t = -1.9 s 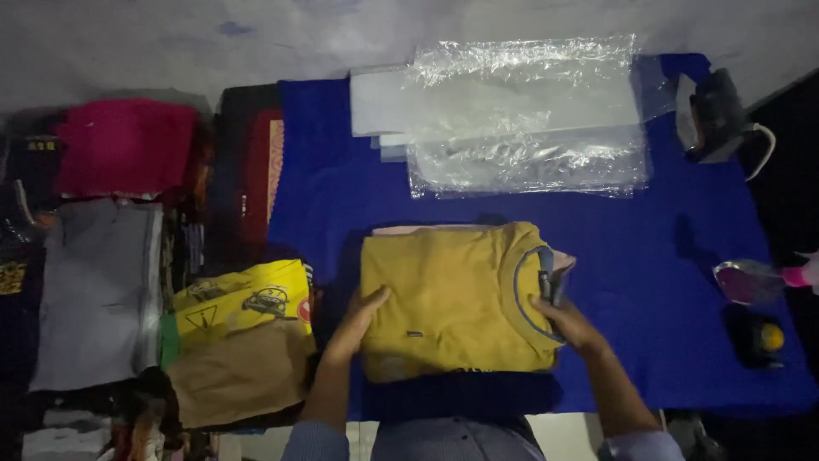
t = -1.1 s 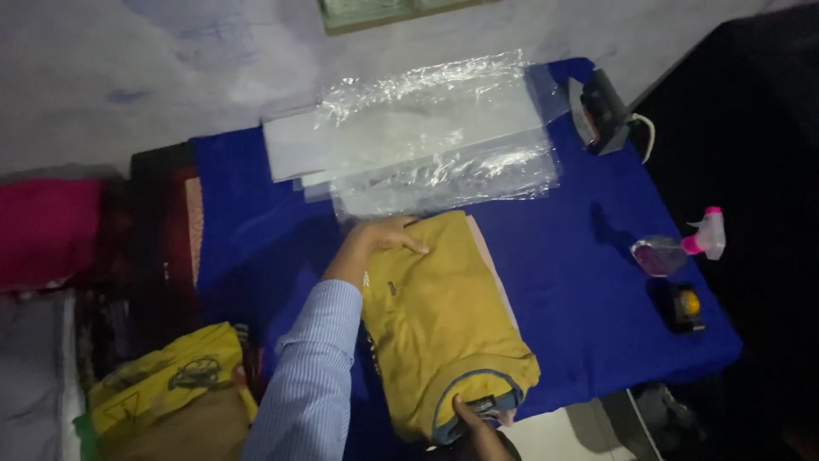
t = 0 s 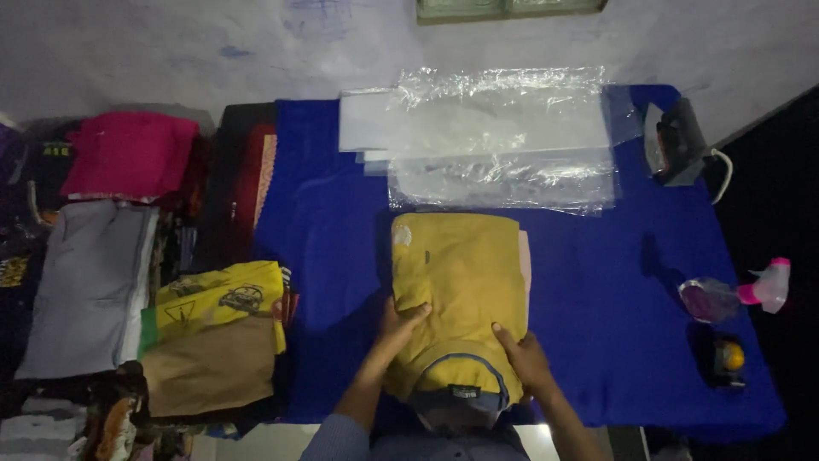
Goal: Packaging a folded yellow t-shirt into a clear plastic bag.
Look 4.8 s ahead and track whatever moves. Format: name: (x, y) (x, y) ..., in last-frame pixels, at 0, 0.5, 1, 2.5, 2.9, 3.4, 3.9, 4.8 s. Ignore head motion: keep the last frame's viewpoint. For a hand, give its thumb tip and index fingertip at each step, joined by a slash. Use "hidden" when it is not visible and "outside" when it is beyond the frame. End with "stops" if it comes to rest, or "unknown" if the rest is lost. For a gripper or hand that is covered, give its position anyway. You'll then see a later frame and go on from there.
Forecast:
clear plastic bag: hidden hidden hidden (485, 132) (475, 124) (497, 218) (485, 227) (439, 230)
left hand: (446, 305)/(408, 292) (468, 314)/(433, 283) (465, 301)/(424, 248) (471, 349)/(462, 306) (477, 303)/(458, 275) (409, 246)/(413, 244) (422, 258)/(421, 259) (361, 151)/(345, 117)
right hand: (482, 326)/(501, 339) (433, 291)/(435, 253) (433, 302)/(441, 237) (422, 151)/(424, 154) (458, 133)/(454, 132) (464, 315)/(452, 296) (464, 270)/(469, 266) (437, 313)/(434, 289)

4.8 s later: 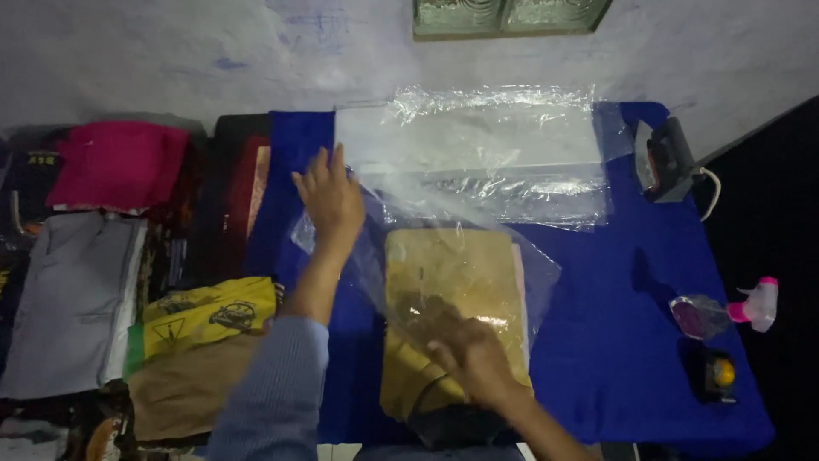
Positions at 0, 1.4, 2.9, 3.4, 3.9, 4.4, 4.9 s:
clear plastic bag: (435, 262) (461, 244) (447, 194) (440, 172) (431, 174) (419, 180) (431, 182)
left hand: (354, 181)/(338, 147) (462, 281)/(461, 274) (410, 253)/(404, 245) (395, 231)/(396, 242) (389, 245)/(386, 233) (366, 262)/(359, 247) (371, 261)/(371, 251)
right hand: (433, 349)/(430, 323) (536, 305)/(568, 304) (509, 255)/(505, 230) (477, 226)/(480, 219) (433, 244)/(440, 238) (365, 261)/(379, 242) (381, 267)/(388, 247)

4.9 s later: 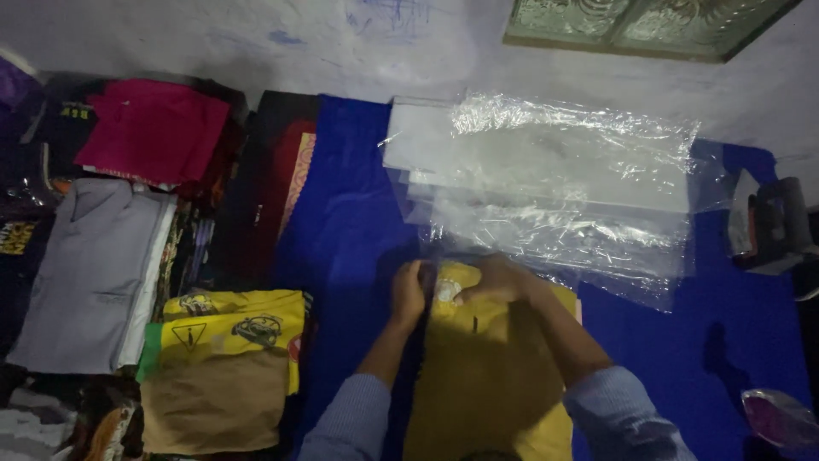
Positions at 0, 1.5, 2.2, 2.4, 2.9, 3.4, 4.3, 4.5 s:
left hand: (424, 274)/(425, 263) (448, 266)/(439, 264) (472, 289)/(450, 292) (469, 290)/(450, 290) stops
right hand: (449, 305)/(455, 277) (455, 287)/(470, 290) (488, 269)/(495, 273) (519, 280)/(528, 279) (563, 279)/(570, 272) (564, 300)/(573, 304) (565, 332)/(568, 328) (565, 325)/(567, 324)

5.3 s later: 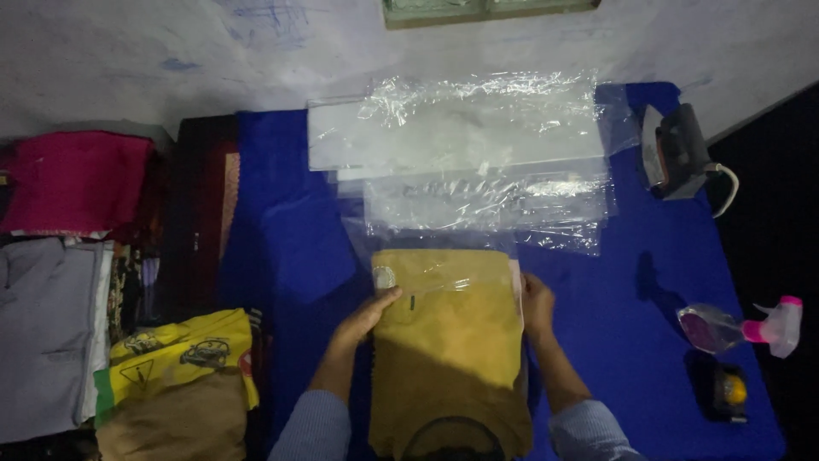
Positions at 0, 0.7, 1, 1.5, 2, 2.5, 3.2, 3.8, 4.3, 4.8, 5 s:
left hand: (401, 287)/(398, 291) (401, 288)/(400, 290) (402, 291)/(399, 294) (400, 291)/(397, 295) (404, 292)/(400, 299) (404, 292)/(395, 299) (409, 310)/(393, 305) (429, 307)/(428, 300) (417, 317)/(420, 299) (404, 291)/(397, 285) (377, 303)/(373, 290)
right hand: (520, 280)/(515, 280) (506, 275)/(503, 269) (507, 279)/(511, 273) (510, 256)/(517, 260) (527, 285)/(523, 291) (514, 311)/(518, 318) (518, 316)/(518, 315) (434, 309)/(445, 288) (526, 296)/(538, 296) (528, 300)/(538, 306) (526, 300)/(531, 301)

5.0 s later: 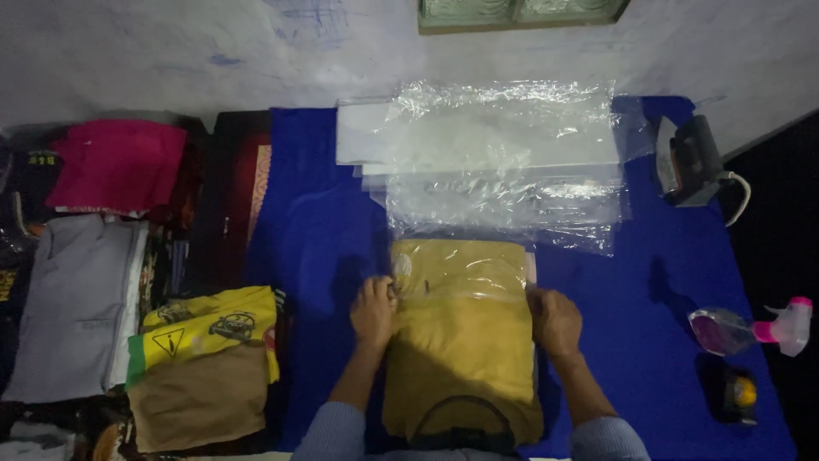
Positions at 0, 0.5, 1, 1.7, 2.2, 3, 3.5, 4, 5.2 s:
clear plastic bag: (462, 197) (463, 201) (464, 203) (467, 218) (464, 234) (463, 253) (461, 265) (467, 271) (467, 274)
left hand: (390, 296)/(387, 282) (393, 300)/(392, 296) (391, 305)/(391, 298) (394, 325)/(396, 317) (395, 350)/(389, 348) (380, 362)/(382, 347) (381, 362)/(388, 346) (453, 365)/(454, 350) (392, 357)/(385, 343)
right hand: (534, 297)/(539, 298) (531, 302)/(530, 292) (530, 319)/(529, 310) (538, 332)/(535, 322) (538, 348)/(535, 338) (537, 379)/(536, 370) (489, 387)/(487, 368) (462, 377)/(470, 374) (545, 366)/(552, 382)

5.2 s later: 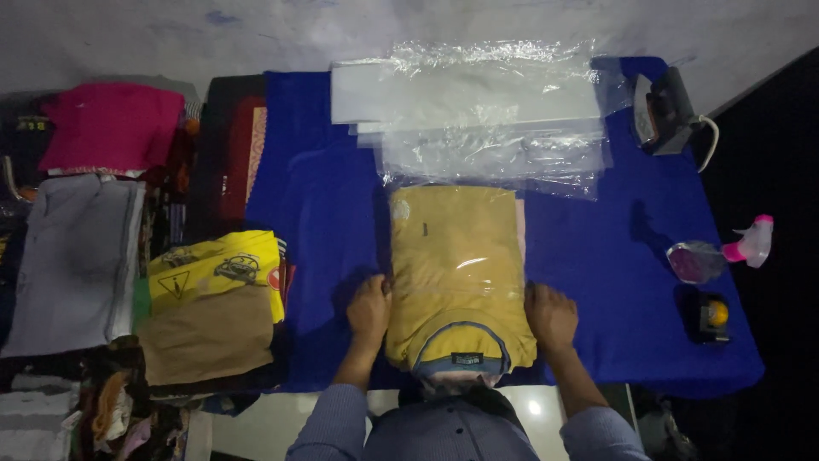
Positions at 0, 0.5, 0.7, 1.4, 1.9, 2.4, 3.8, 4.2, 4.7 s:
folded yellow t-shirt bundle: (458, 280) (458, 280) (458, 280) (465, 283) (465, 281) (462, 272) (456, 246) (444, 224) (439, 213)
clear plastic bag: (457, 209) (461, 223) (462, 230) (462, 232) (462, 232) (460, 228) (451, 213) (440, 206) (437, 203)
left hand: (387, 294)/(381, 281) (392, 315)/(391, 307) (390, 313)/(388, 310) (392, 306)/(395, 297) (389, 300)/(391, 299) (393, 291)/(395, 286) (468, 304)/(476, 292) (467, 311)/(482, 297) (426, 296)/(408, 275)
right hand: (531, 288)/(538, 300) (534, 313)/(538, 310) (533, 336)/(535, 327) (521, 335)/(515, 336) (486, 356)/(485, 354) (488, 329)/(471, 325) (490, 302)/(478, 307) (476, 280)/(460, 294) (489, 283)/(521, 288)

